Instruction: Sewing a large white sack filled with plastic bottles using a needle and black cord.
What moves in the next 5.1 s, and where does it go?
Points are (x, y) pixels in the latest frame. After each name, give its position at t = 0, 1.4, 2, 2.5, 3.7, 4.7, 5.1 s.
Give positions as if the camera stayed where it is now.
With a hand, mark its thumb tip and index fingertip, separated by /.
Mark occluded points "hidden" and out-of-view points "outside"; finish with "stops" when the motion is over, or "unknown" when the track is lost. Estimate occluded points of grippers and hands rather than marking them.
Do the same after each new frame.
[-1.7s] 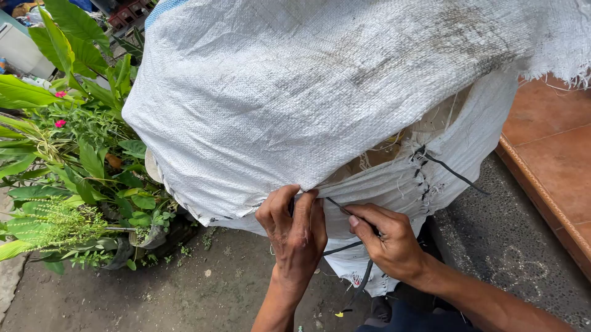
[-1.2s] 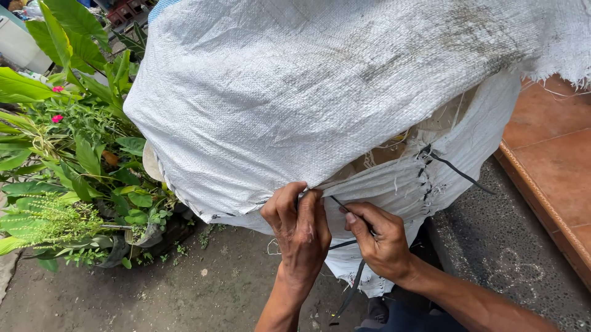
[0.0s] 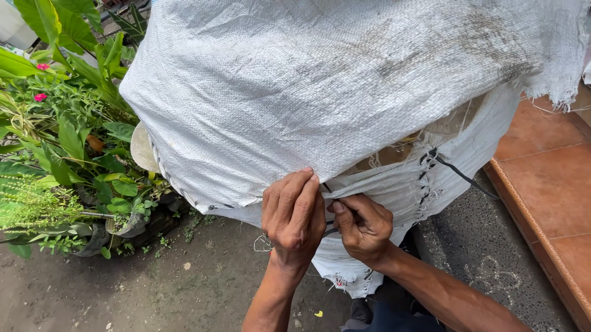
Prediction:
large white woven sack: (323, 106) (304, 115) (291, 124) (280, 138) (313, 119) (389, 104) (379, 103)
large sewing needle: (329, 192) (333, 198) (299, 163) (450, 175) hidden (582, 91) (557, 94)
black cord: (331, 230) (325, 250) (316, 242) (365, 179) (466, 238) (486, 140) (484, 141)
left hand: (316, 179)/(322, 177) (315, 185)/(315, 179) (310, 189)/(308, 183) (292, 195)/(287, 183) (313, 199)/(301, 191) (360, 164)/(368, 165) (380, 143)/(385, 114)
right hand: (339, 201)/(333, 203) (339, 217)/(331, 192) (316, 184)/(317, 160) (399, 181)/(417, 148) outside (585, 35)/outside (563, 37)/(576, 36)

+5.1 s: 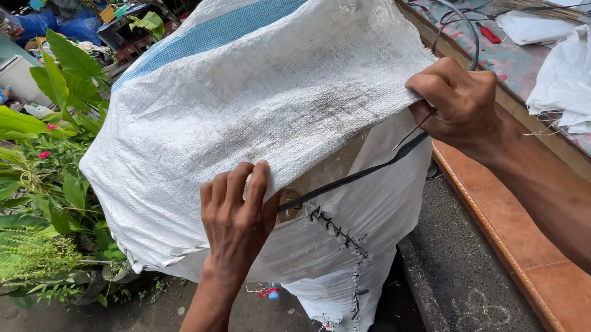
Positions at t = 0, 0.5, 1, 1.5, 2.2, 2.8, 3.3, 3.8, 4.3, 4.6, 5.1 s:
large white woven sack: (263, 152) (269, 150) (274, 150) (296, 148) (269, 157) (259, 155) (254, 152) (253, 153) (243, 151) (239, 155) (234, 155)
large sewing needle: (414, 130) (411, 147) (412, 158) (454, 159) (298, 257) (289, 238) (269, 233) (273, 225) (266, 224) (264, 221) (249, 207)
black cord: (360, 174) (368, 185) (361, 196) (361, 210) (277, 300) (293, 307) (315, 230) (318, 221) (277, 283) (274, 275) (268, 279)
left hand: (277, 183)/(264, 161) (296, 179)/(293, 148) (282, 200)/(284, 189) (242, 237)/(230, 225) (258, 237)/(256, 231) (261, 231)/(260, 230) (257, 238)/(258, 234) (262, 240)/(260, 237) (246, 222)/(240, 216) (238, 223)/(244, 219) (242, 220)/(247, 219)
right hand: (411, 84)/(411, 85) (408, 107)/(405, 108) (396, 135)/(395, 117) (418, 157)/(424, 116) (308, 266)/(296, 247) (295, 250)/(290, 246) (273, 241)/(273, 246) (277, 239)/(277, 241) (275, 247)/(272, 235) (273, 234)/(269, 235) (267, 228)/(262, 232)

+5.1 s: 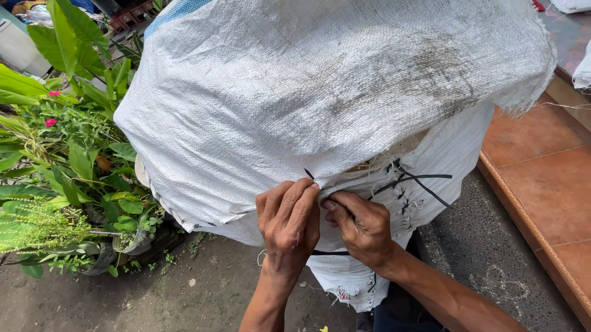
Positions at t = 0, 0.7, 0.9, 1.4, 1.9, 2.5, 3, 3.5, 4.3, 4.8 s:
large white woven sack: (309, 115) (303, 116) (309, 124) (311, 125) (309, 125) (321, 125) (323, 131) (340, 129) (328, 131) (318, 129)
large sewing needle: (310, 176) (307, 165) (323, 178) (481, 207) outside (477, 134) (473, 91) (373, 214) (335, 216) (325, 206)
black cord: (332, 253) (332, 238) (341, 236) (394, 176) (461, 214) (421, 191) (416, 170) (344, 278) (340, 284) (330, 261)
left hand: (315, 188)/(321, 187) (315, 197)/(317, 189) (321, 198)/(323, 192) (271, 211)/(266, 201) (278, 216)/(269, 207) (321, 181)/(325, 173) (346, 181)/(351, 173) (313, 211)/(311, 207) (318, 207)/(318, 203) (313, 199)/(308, 191)
right hand: (330, 199)/(324, 203) (320, 185)/(320, 164) (321, 161)/(328, 165) (467, 164)/(475, 162) (581, 215)/outside (482, 116)/(474, 88) (488, 102)/(487, 90) (392, 230)/(384, 217) (343, 228)/(342, 223) (330, 223)/(330, 213)

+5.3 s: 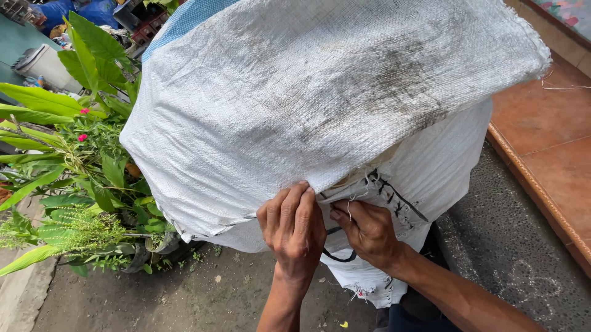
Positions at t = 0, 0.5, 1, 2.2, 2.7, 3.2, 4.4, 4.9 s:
large white woven sack: (314, 120) (312, 123) (305, 121) (293, 135) (309, 131) (314, 128) (284, 134) (276, 139)
large sewing needle: (326, 198) (327, 197) (305, 168) (494, 195) (489, 160) (483, 117) (349, 223) (346, 220)
black cord: (340, 259) (340, 257) (348, 272) (412, 170) (423, 178) (438, 190) (350, 275) (344, 272)
left hand: (313, 193)/(314, 189) (311, 191)/(319, 188) (318, 196)/(318, 190) (309, 198)/(312, 193) (331, 200)/(325, 190) (327, 182)/(329, 183) (319, 211)/(322, 207) (323, 210)/(322, 210)
right hand: (333, 215)/(335, 210) (339, 208)/(333, 208) (339, 214)/(340, 200) (507, 169)/(499, 141) unknown

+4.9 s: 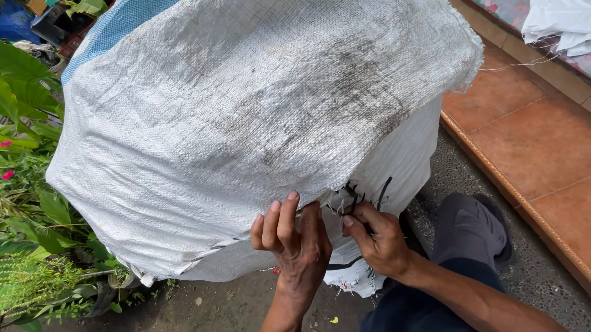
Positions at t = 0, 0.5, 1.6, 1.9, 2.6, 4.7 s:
large white woven sack: (254, 134) (262, 127) (253, 137) (248, 136) (242, 143) (244, 144)
large sewing needle: (337, 212) (329, 213) (314, 191) (313, 192) (299, 177) hidden
black cord: (342, 266) (374, 204) (255, 262) (251, 262) (260, 258) (472, 149)
left hand: (314, 205)/(312, 205) (323, 212)/(316, 208) (310, 196)/(310, 193) (307, 197)/(307, 194) (304, 199)/(304, 196) (323, 206)/(318, 201)
right hand: (345, 223)/(348, 226) (338, 217)/(334, 215) (328, 212)/(326, 209) (330, 218)/(325, 211) (344, 214)/(356, 191) (571, 90)/(583, 92)

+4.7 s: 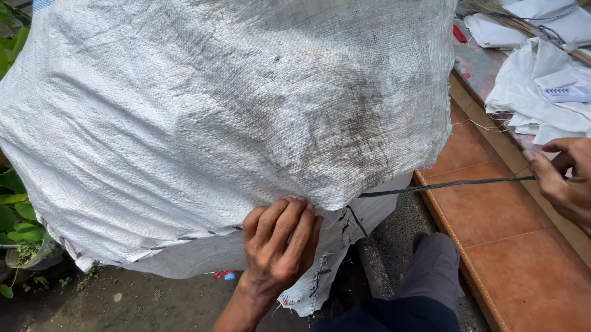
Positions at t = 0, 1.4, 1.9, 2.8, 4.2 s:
large white woven sack: (240, 129) (231, 136) (227, 139) (208, 175) (215, 182)
black cord: (443, 185) (341, 249) (396, 292) (371, 229) (383, 238)
left hand: (316, 214)/(314, 208) (319, 226)/(317, 224) (375, 267)/(360, 247) (343, 243)/(315, 224) (347, 239)/(321, 218)
right hand: (535, 154)/(543, 158) (361, 211)/(359, 206) (458, 242)/(420, 221) (387, 201)/(380, 200) (373, 191)/(368, 187)

